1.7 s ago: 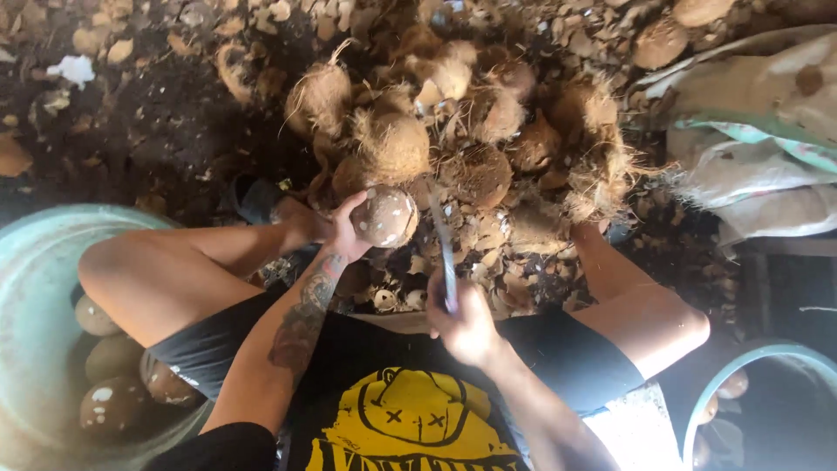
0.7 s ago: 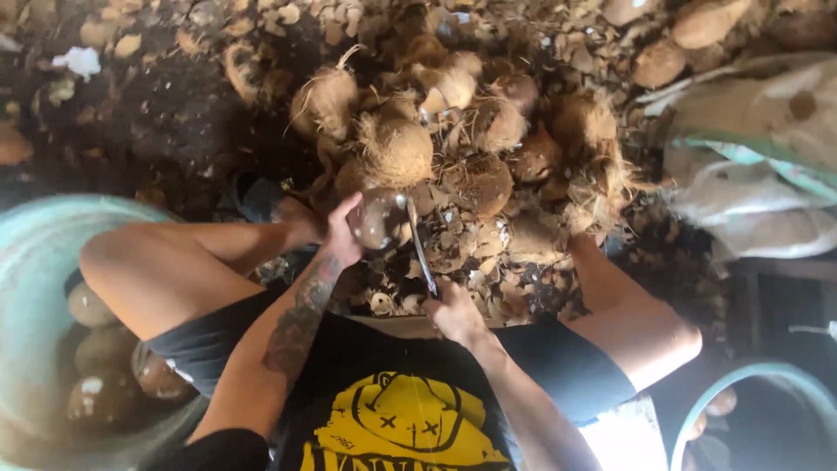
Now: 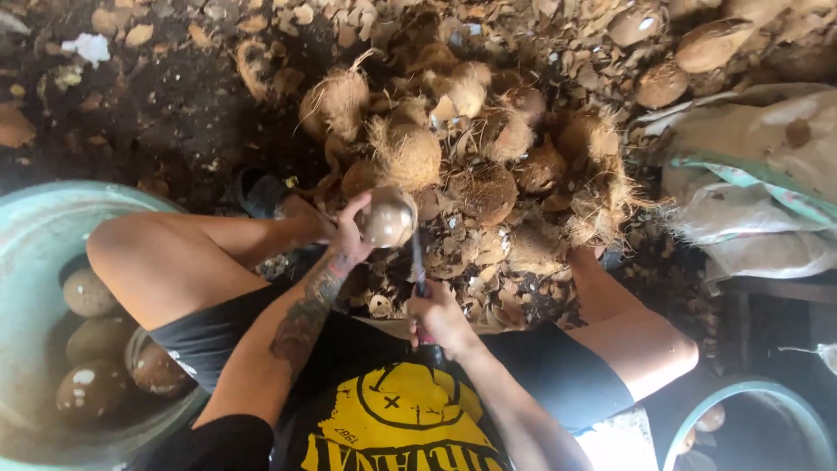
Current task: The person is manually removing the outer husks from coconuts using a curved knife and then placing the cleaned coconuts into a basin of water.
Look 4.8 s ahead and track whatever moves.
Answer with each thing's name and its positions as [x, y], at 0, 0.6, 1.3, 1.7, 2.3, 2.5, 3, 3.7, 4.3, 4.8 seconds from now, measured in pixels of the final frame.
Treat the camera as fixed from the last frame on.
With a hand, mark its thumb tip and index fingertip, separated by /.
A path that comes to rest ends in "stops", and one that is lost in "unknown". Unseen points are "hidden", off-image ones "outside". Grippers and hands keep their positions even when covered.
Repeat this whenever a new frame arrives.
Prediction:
peeled brown coconut with white patches: [388, 217] [387, 224] [376, 200] [315, 137] outside outside outside outside outside [159, 191]
curved knife: [418, 272] [421, 263] [468, 256] [411, 277] outside outside outside outside outside [379, 230]
left hand: [368, 183]/[377, 187] [388, 200]/[393, 191] [339, 167]/[378, 164] [250, 126]/[310, 103] outside outside outside outside outside [127, 207]/[64, 168]
right hand: [406, 309]/[408, 307] [433, 324]/[429, 322] [438, 326]/[443, 326] [417, 331]/[414, 335] outside outside outside outside outside [363, 306]/[368, 300]

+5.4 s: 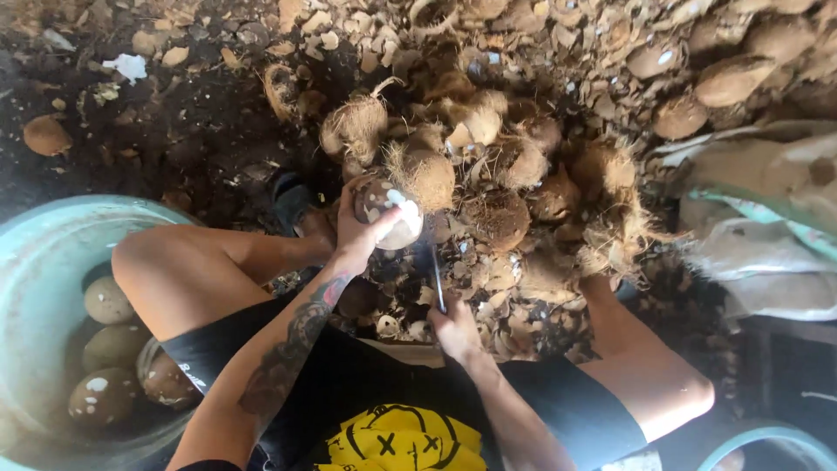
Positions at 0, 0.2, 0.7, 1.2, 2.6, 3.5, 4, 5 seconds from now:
peeled brown coconut with white patches: [390, 213] [384, 216] [387, 217] [390, 225] [392, 237] [381, 229] [380, 228] [373, 228]
curved knife: [437, 275] [462, 295] [447, 278] [429, 266] [472, 273] [532, 308] [462, 285] [430, 288]
left hand: [407, 209]/[358, 180] [400, 219]/[361, 187] [401, 216]/[366, 183] [398, 228]/[374, 187] [366, 200]/[399, 211] [360, 195]/[383, 209] [343, 191]/[373, 201] [336, 191]/[371, 191]
right hand: [429, 315]/[428, 320] [426, 317]/[426, 313] [424, 313]/[423, 314] [431, 319]/[435, 319] [453, 316]/[448, 312] [457, 338]/[449, 335] [443, 319]/[438, 324] [423, 308]/[418, 315]

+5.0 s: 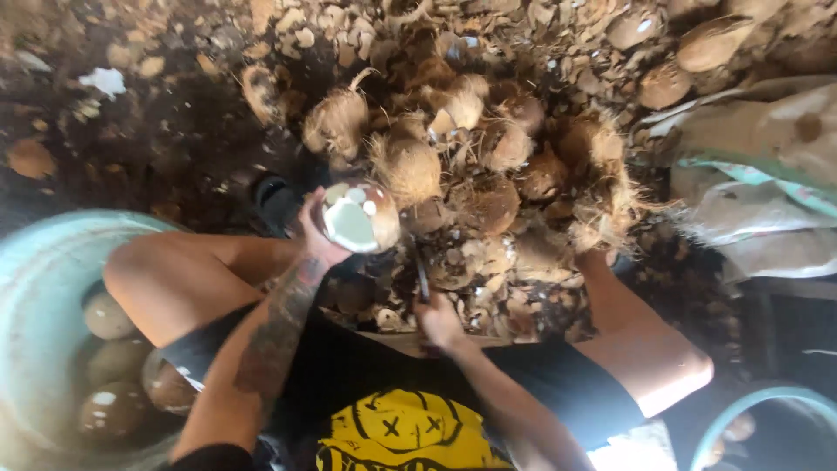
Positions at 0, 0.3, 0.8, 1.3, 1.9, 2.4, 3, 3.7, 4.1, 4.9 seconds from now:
peeled brown coconut with white patches: [360, 217] [362, 213] [362, 212] [358, 219] [356, 208] [357, 214] [359, 208] [367, 229] [351, 200] [358, 208]
curved knife: [421, 272] [524, 246] [421, 274] [506, 330] [408, 260] [505, 317] [414, 262] [413, 265] [393, 246] [505, 329]
left hand: [318, 183]/[354, 181] [327, 186]/[363, 187] [333, 190]/[356, 186] [330, 181]/[356, 181] [333, 179]/[357, 182] [332, 180]/[350, 182] [346, 169]/[351, 191] [354, 197]/[361, 200] [319, 179]/[337, 177] [331, 184]/[352, 184]
right hand: [416, 293]/[412, 301] [442, 285]/[443, 305] [418, 303]/[420, 317] [424, 320]/[424, 323] [431, 287]/[425, 291] [426, 306]/[423, 313] [415, 306]/[410, 306] [405, 298]/[406, 304] [392, 304]/[392, 305] [422, 300]/[426, 312]

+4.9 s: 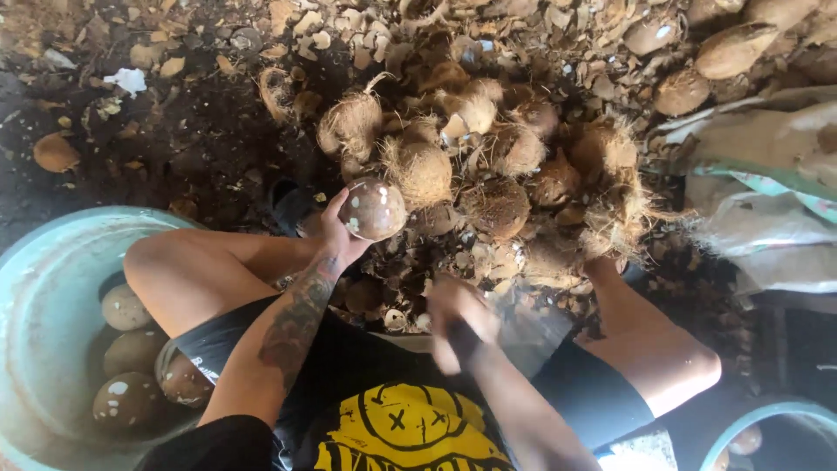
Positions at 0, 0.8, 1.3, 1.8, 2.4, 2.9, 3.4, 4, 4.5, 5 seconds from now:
peeled brown coconut with white patches: [373, 209] [388, 214] [375, 206] [375, 207] [374, 207] [381, 212] [383, 202] [383, 213] [388, 213] [405, 227]
curved knife: [517, 334] [433, 241] [411, 256] [416, 254] [434, 260] [434, 261] [455, 251] [436, 258] [468, 241] [416, 254]
left hand: [347, 185]/[367, 185] [347, 188]/[378, 186] [345, 185]/[367, 181] [341, 186]/[365, 183] [331, 182]/[368, 178] [347, 181]/[373, 179] [333, 172]/[378, 168] [347, 173]/[388, 176] [362, 178]/[406, 182] [394, 195]/[397, 202]
right hand: [434, 302]/[438, 314] [404, 289]/[411, 279] [411, 298]/[408, 279] [425, 288]/[412, 291] [421, 284]/[415, 290] [419, 294]/[417, 295] [432, 277]/[431, 289] [427, 294]/[429, 292] [446, 274]/[448, 280] [428, 296]/[431, 281]

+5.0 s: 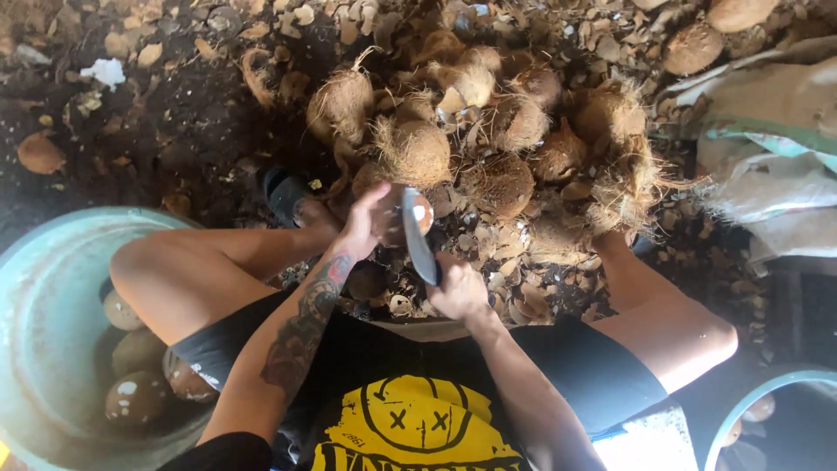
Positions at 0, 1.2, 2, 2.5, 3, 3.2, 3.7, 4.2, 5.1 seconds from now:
peeled brown coconut with white patches: [404, 215] [420, 225] [411, 212] [422, 237] [433, 228] [453, 208] [481, 137] stops
curved knife: [417, 242] [414, 254] [491, 217] [468, 233] [464, 225] [493, 202] [509, 115] [506, 132] [552, 204]
left hand: [390, 183]/[395, 189] [410, 197]/[405, 208] [400, 195]/[387, 184] [442, 233]/[405, 209] [435, 215]/[413, 199] [415, 180]/[418, 158] [342, 191]/[340, 192] [372, 202]/[368, 202] [365, 242]/[363, 238]
right hand: [431, 284]/[434, 268] [431, 279]/[436, 270] [465, 248]/[482, 244] [439, 226]/[446, 235] [440, 223]/[466, 210] [449, 210]/[483, 190] [466, 155]/[510, 122] [465, 166]/[514, 137] [529, 210]/[540, 200]

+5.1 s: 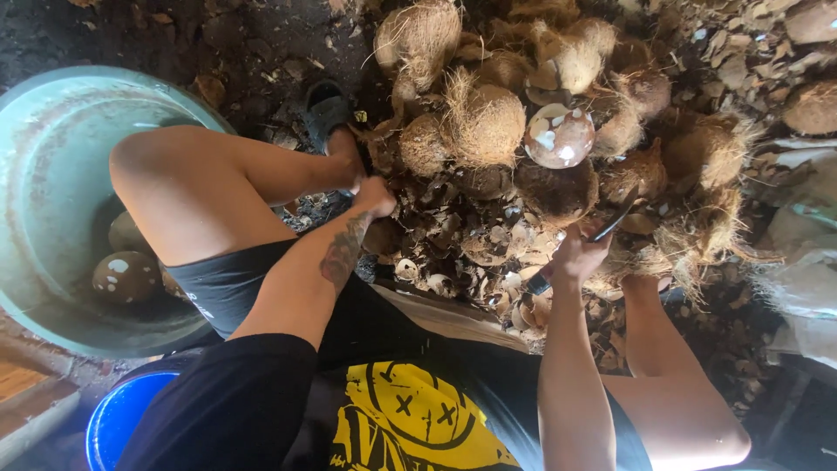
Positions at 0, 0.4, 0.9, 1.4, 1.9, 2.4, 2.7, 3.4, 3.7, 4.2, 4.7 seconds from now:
curved knife: [604, 229] [594, 222] [582, 231] [584, 226] [583, 227] [577, 229] [567, 239] [464, 253] [451, 259] [471, 262] [474, 253]
left hand: [393, 197]/[392, 190] [390, 175]/[370, 175] [388, 239]/[377, 238] [405, 217]/[400, 211] [478, 245]/[472, 231] [422, 223]/[428, 227] [398, 206]/[411, 208] [386, 166]/[390, 159] [383, 163]/[384, 151] [393, 160]/[396, 147] [395, 165]/[394, 152]
right hand: [576, 227]/[593, 220] [563, 231]/[583, 220] [551, 239]/[568, 228] [549, 234]/[565, 225] [549, 236]/[564, 227] [546, 238]/[555, 230] [551, 234]/[543, 239] [477, 278]/[478, 274] [450, 284]/[457, 280] [483, 283]/[481, 291] [488, 286]/[488, 285]

